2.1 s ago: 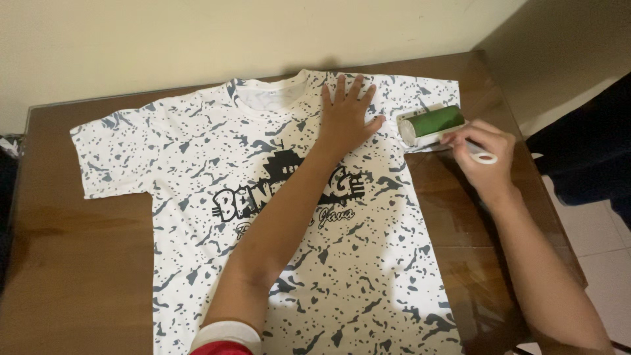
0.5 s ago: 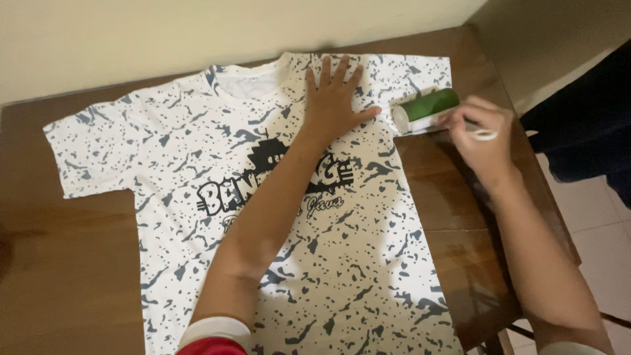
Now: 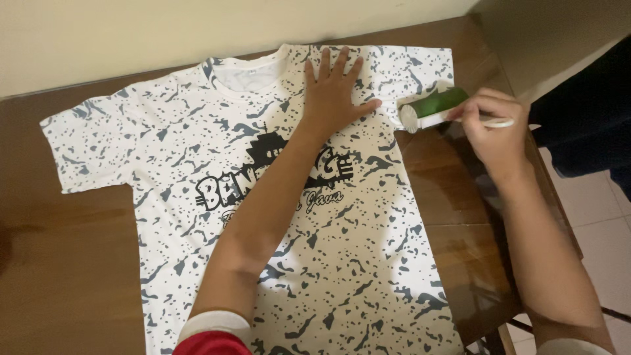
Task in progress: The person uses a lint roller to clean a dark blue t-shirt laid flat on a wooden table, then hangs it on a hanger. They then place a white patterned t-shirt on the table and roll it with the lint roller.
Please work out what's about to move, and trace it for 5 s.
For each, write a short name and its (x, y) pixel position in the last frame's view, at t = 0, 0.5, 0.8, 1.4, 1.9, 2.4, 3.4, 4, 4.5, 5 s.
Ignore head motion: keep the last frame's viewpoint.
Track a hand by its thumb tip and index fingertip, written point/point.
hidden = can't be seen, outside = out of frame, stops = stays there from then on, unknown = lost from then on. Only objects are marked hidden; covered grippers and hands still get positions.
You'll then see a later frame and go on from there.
green lint roller with white handle: (438, 109) (429, 99) (425, 81) (435, 99) (437, 87) (440, 83) (439, 36) (411, 54) (405, 52) (398, 56)
left hand: (379, 104)/(359, 58) (372, 101)/(366, 63) (378, 109)/(366, 65) (379, 112)/(368, 67) (379, 112)/(369, 67) (380, 111)/(370, 67) (383, 107)/(360, 60) (368, 90)/(354, 59) stops
right hand: (465, 104)/(452, 111) (459, 95)/(449, 99) (452, 96)/(443, 99) (461, 94)/(452, 103) (464, 94)/(453, 101) (465, 93)/(457, 98) (453, 44)/(444, 45) (429, 64)/(421, 70) (430, 64)/(419, 64) (420, 64)/(413, 66)

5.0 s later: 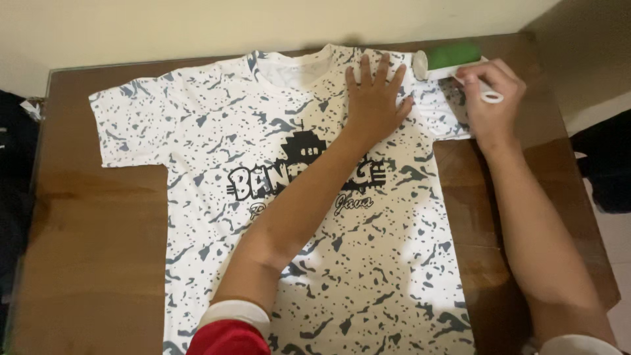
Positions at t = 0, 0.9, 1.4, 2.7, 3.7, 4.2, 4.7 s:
green lint roller with white handle: (450, 63) (452, 70) (467, 97) (466, 78) (470, 88) (466, 99) (459, 82)
left hand: (410, 96)/(402, 61) (409, 97)/(401, 61) (411, 98)/(401, 61) (430, 132)/(410, 63) (425, 116)/(410, 65) (421, 112)/(409, 62) (414, 95)/(408, 61)
right hand: (472, 74)/(464, 75) (476, 73)/(466, 79) (506, 85)/(491, 102) (477, 108)/(481, 96) (489, 111)/(483, 110) (499, 107)/(490, 112) (480, 107)/(478, 111)

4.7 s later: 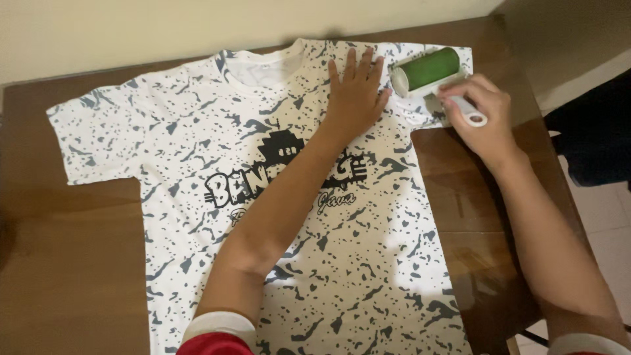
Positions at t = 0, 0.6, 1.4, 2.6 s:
green lint roller with white handle: (430, 75) (429, 77) (437, 86) (439, 91)
right hand: (453, 99)/(451, 103) (459, 99)/(450, 99) (449, 102)/(459, 102) (470, 99)/(480, 100)

